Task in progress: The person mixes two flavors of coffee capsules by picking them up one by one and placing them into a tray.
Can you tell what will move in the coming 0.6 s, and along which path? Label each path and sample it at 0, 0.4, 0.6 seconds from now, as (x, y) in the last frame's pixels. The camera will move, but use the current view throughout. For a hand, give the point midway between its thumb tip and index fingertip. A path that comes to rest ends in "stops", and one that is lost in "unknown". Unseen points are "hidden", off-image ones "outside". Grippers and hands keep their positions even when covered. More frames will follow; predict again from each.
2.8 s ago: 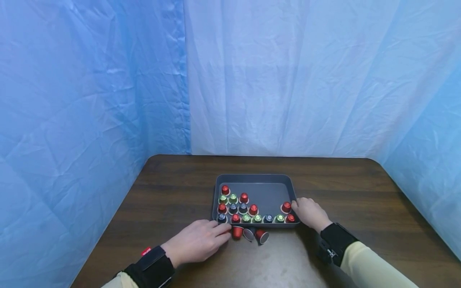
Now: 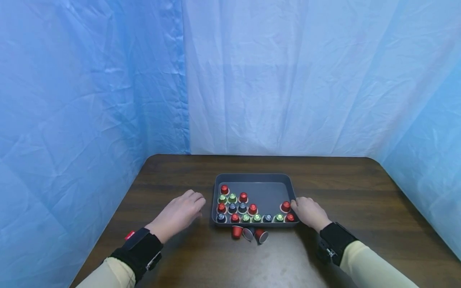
left hand: (202, 210) (207, 191) (210, 187)

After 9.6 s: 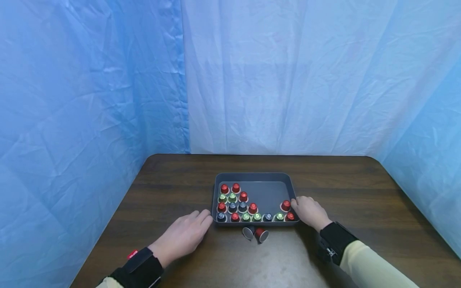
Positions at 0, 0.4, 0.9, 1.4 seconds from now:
left hand: (209, 230) (212, 217) (217, 206) (231, 200)

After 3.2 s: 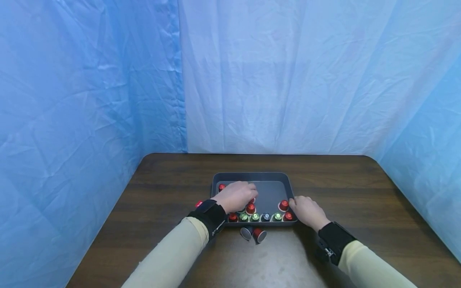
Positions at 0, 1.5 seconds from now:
left hand: (250, 202) (216, 187)

